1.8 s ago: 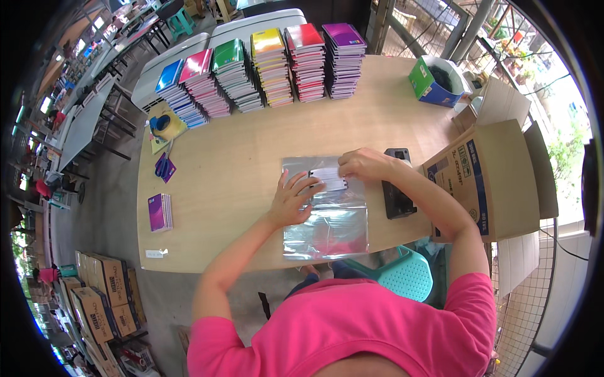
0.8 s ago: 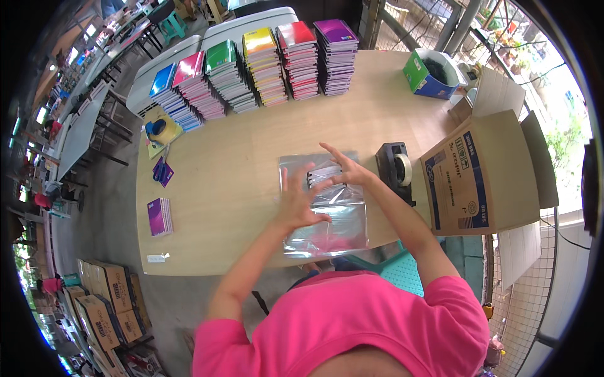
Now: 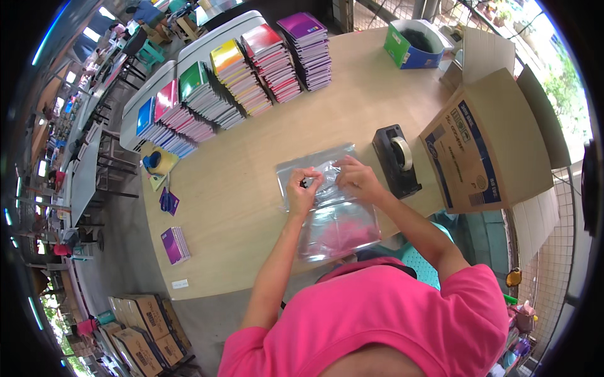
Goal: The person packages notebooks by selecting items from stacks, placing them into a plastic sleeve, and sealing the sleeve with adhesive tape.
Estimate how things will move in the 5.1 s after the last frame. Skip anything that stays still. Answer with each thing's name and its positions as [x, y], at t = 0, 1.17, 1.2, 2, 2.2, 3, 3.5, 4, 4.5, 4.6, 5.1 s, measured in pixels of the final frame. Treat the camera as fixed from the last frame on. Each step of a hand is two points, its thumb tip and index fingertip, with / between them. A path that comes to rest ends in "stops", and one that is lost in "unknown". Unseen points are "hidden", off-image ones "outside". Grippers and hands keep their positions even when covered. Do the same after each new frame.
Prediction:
plastic-wrapped notebook bundle: [321, 181] [330, 182] [329, 182] [319, 174] [314, 175] [316, 171] [314, 174] [314, 167] [318, 166] [316, 166] [319, 162]
left hand: [324, 179]/[319, 175] [330, 180]/[326, 182] [330, 181]/[326, 181] [320, 195]/[302, 163] [299, 182]/[290, 151] [325, 190]/[303, 177] [309, 210]/[325, 181] [313, 173]/[308, 165] [324, 167]/[313, 160] [322, 164]/[310, 153] [319, 168]/[316, 155]
right hand: [347, 183]/[338, 181] [335, 183]/[339, 193] [335, 184]/[340, 195] [325, 190]/[327, 161] [338, 181]/[330, 149] [345, 173]/[332, 160] [322, 168]/[313, 166] [323, 168]/[313, 137] [324, 157]/[320, 145] [321, 158]/[319, 153] [331, 158]/[327, 151]

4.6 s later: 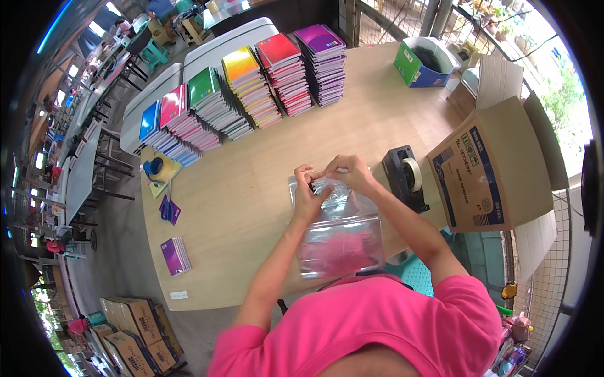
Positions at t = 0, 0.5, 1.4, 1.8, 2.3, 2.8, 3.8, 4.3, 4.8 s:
plastic-wrapped notebook bundle: [328, 187] [332, 183] [336, 189] [335, 190] [335, 189] [334, 183] [182, 248] [164, 256] [164, 256]
left hand: [332, 183]/[320, 171] [328, 186]/[326, 173] [324, 191]/[326, 188] [329, 188]/[331, 191] [330, 201]/[335, 184] [328, 200]/[324, 169] [169, 261]/[161, 257] [143, 201]/[136, 197] [145, 122]/[138, 125]
right hand: [332, 177]/[330, 172] [343, 178]/[340, 171] [423, 203]/[425, 207] [377, 209]/[376, 217] [340, 195]/[343, 203] [338, 194]/[351, 194] [201, 266]/[185, 244] [199, 234]/[195, 221] [176, 97]/[185, 92]

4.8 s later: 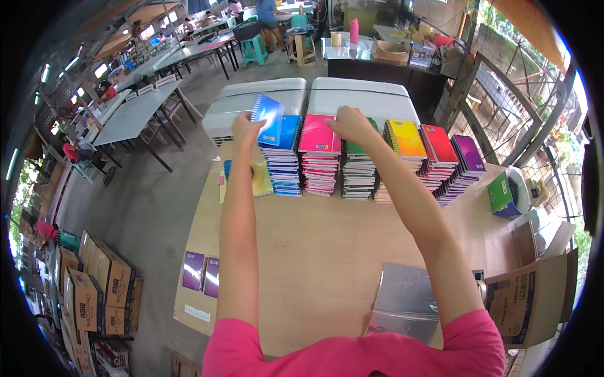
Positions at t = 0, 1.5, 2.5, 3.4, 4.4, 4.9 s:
bunch of assorted spiral notebooks: [267, 120] [280, 190] [336, 197] [351, 210] [396, 228] [392, 236]
left hand: [267, 124]/[253, 120] [269, 184]/[272, 174] [312, 184]/[327, 178] [340, 200]/[350, 199] [381, 216]/[394, 214] [393, 230]/[394, 222]
right hand: [329, 127]/[337, 127] [310, 125]/[324, 116] [359, 146]/[368, 140] [405, 139]/[397, 131] [424, 233]/[421, 221] [466, 155]/[479, 151]

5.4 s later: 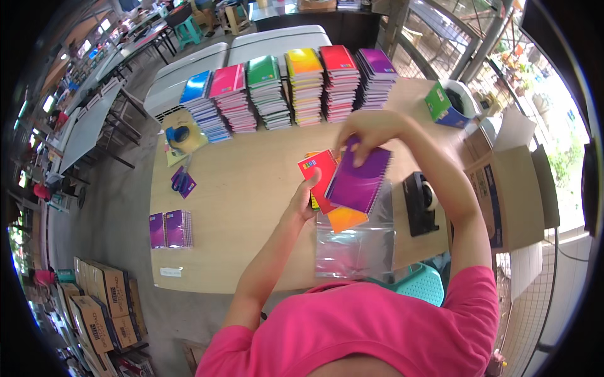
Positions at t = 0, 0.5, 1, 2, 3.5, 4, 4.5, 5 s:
bunch of assorted spiral notebooks: [338, 187] [376, 267] [366, 207] [363, 208] [358, 217] stops
clear plastic wrapping sheet: hidden hidden [357, 228] [357, 228] [354, 238] [356, 243] [361, 223] [359, 236]
left hand: [322, 175]/[330, 169] [360, 279]/[389, 268] [367, 229]/[351, 192] [367, 221]/[352, 193] [335, 268]/[333, 254] [339, 243]/[336, 232] [337, 218]/[330, 214] [338, 238]/[319, 229]
right hand: [359, 161]/[338, 150] [385, 235]/[365, 246] [362, 229]/[378, 189] [351, 223]/[372, 192] [378, 212]/[382, 200] [373, 253]/[373, 245] [379, 215]/[380, 212] [360, 272]/[358, 264]

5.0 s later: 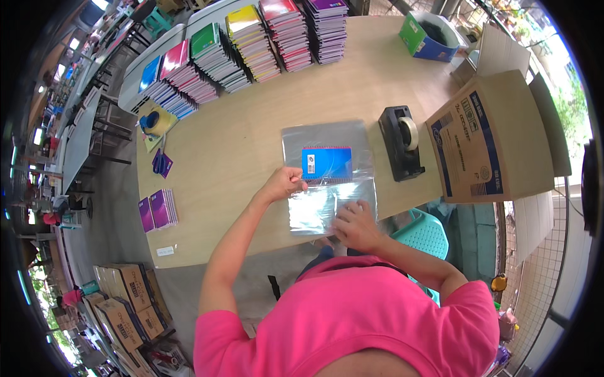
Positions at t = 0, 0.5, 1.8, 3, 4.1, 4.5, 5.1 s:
clear plastic wrapping sheet: [330, 184] [333, 189] [328, 168] [327, 171] [326, 160] [324, 166] [325, 178]
left hand: [310, 189]/[288, 181] [309, 186]/[293, 183] [340, 199]/[338, 170] unknown
right hand: [337, 225]/[332, 216] [333, 235]/[332, 215] [319, 149]/[329, 148] [321, 139]/[330, 156] [331, 134]/[331, 130] [330, 145]/[327, 141] [332, 177]/[330, 175]

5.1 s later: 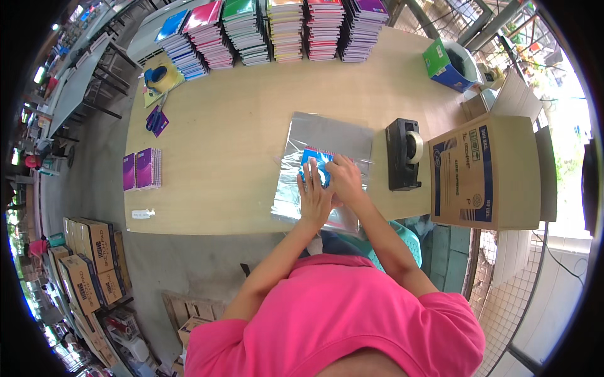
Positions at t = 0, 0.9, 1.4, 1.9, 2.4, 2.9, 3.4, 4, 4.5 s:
bunch of assorted spiral notebooks: [323, 169] [325, 165] [327, 165] [325, 166] [323, 167] [320, 158] [332, 134] stops
clear plastic wrapping sheet: [323, 172] [325, 168] [331, 168] [328, 169] [324, 169] [320, 158] [332, 139] stops
left hand: [338, 202]/[335, 171] [313, 182]/[321, 171] [315, 183]/[320, 172] [313, 183]/[319, 171] [313, 187]/[315, 163] [330, 176]/[314, 165] [340, 162]/[308, 128] [311, 164]/[335, 139] [328, 159]/[336, 139]
right hand: [329, 172]/[329, 169] [330, 187]/[329, 168] [415, 175]/[416, 178] [379, 187]/[376, 186] [331, 176]/[356, 149] [323, 170]/[335, 129] [334, 148]/[353, 118] [350, 136]/[349, 132] [335, 139]/[336, 101]

